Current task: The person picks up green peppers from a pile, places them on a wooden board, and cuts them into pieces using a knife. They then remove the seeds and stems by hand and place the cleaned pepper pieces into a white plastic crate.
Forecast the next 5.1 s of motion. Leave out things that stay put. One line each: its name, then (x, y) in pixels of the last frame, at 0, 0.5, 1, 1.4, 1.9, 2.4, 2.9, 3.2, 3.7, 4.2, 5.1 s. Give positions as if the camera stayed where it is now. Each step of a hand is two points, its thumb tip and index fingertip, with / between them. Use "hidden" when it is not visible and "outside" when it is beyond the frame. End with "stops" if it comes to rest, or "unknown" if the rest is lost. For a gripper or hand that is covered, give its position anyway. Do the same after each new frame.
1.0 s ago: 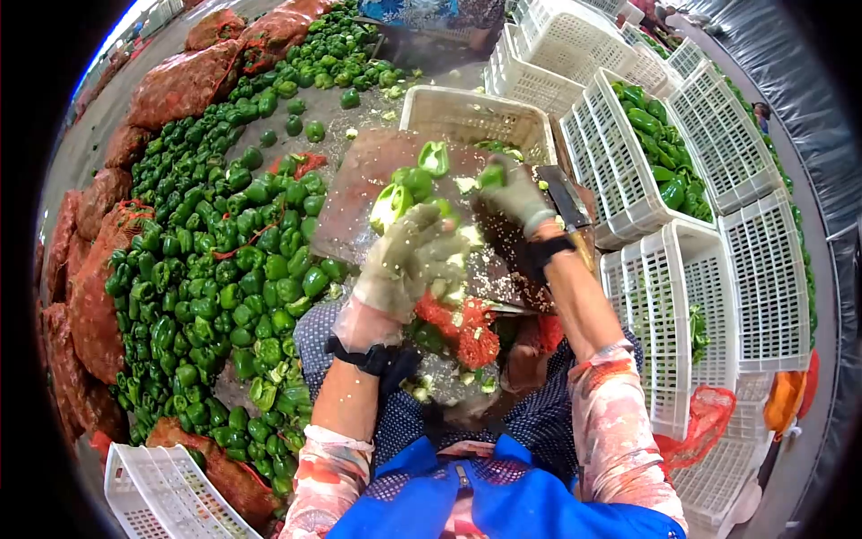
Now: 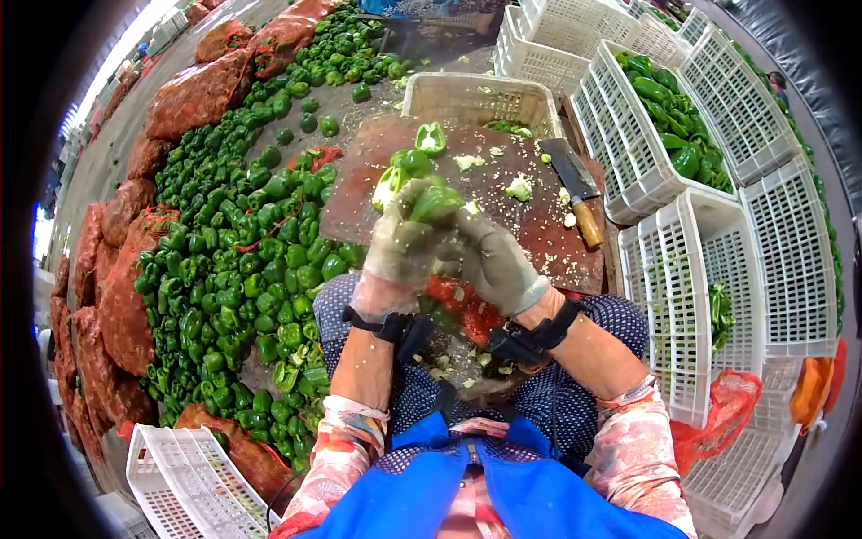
small green pepper piece: (435, 203) (438, 215) (433, 221) (418, 218) (442, 207) (730, 333) hidden hidden hidden hidden hidden
large green pepper half: hidden hidden hidden hidden hidden hidden (428, 202) (485, 192) (458, 235) (449, 241) (395, 239)
left hand: (431, 224)/(431, 182) (420, 203)/(441, 193) (432, 214)/(445, 195) (411, 198)/(421, 187) (390, 208)/(428, 186) (343, 209)/(380, 186) (344, 199)/(368, 185) (390, 200)/(406, 189) (428, 202)/(458, 199) (431, 201)/(446, 188) (385, 231)/(409, 191)
right hand: (461, 216)/(437, 212) (450, 224)/(442, 213) (447, 223)/(443, 214) (447, 213)/(457, 188) (441, 230)/(439, 206) (709, 234)/(706, 215) (450, 213)/(447, 177) (497, 182)/(505, 164) (479, 217)/(481, 179) (452, 262)/(447, 223) (465, 206)/(476, 175)

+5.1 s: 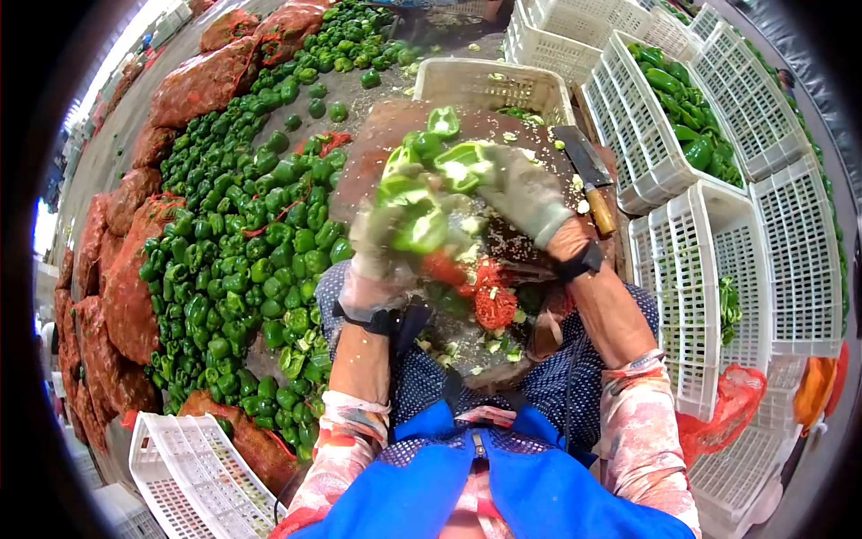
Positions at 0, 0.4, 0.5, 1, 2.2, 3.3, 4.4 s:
large green pepper half: (412, 217) (420, 216) (420, 217) (406, 211) (402, 218) (738, 315) (738, 315)
green pepper half: (465, 166) (465, 166) (465, 166) (465, 166) (465, 166) (453, 164) (443, 202)
left hand: (402, 208)/(426, 169) (396, 197)/(432, 174) (396, 194)/(430, 173) (361, 185)/(415, 164) (358, 200)/(406, 178) (360, 175)/(389, 157) (443, 197)/(449, 175)
right hand: (480, 188)/(491, 157) (437, 254)/(423, 216) (439, 255)/(426, 221) (449, 265)/(451, 248) (490, 180)/(490, 170) (454, 173)/(465, 158) (441, 228)/(447, 195)

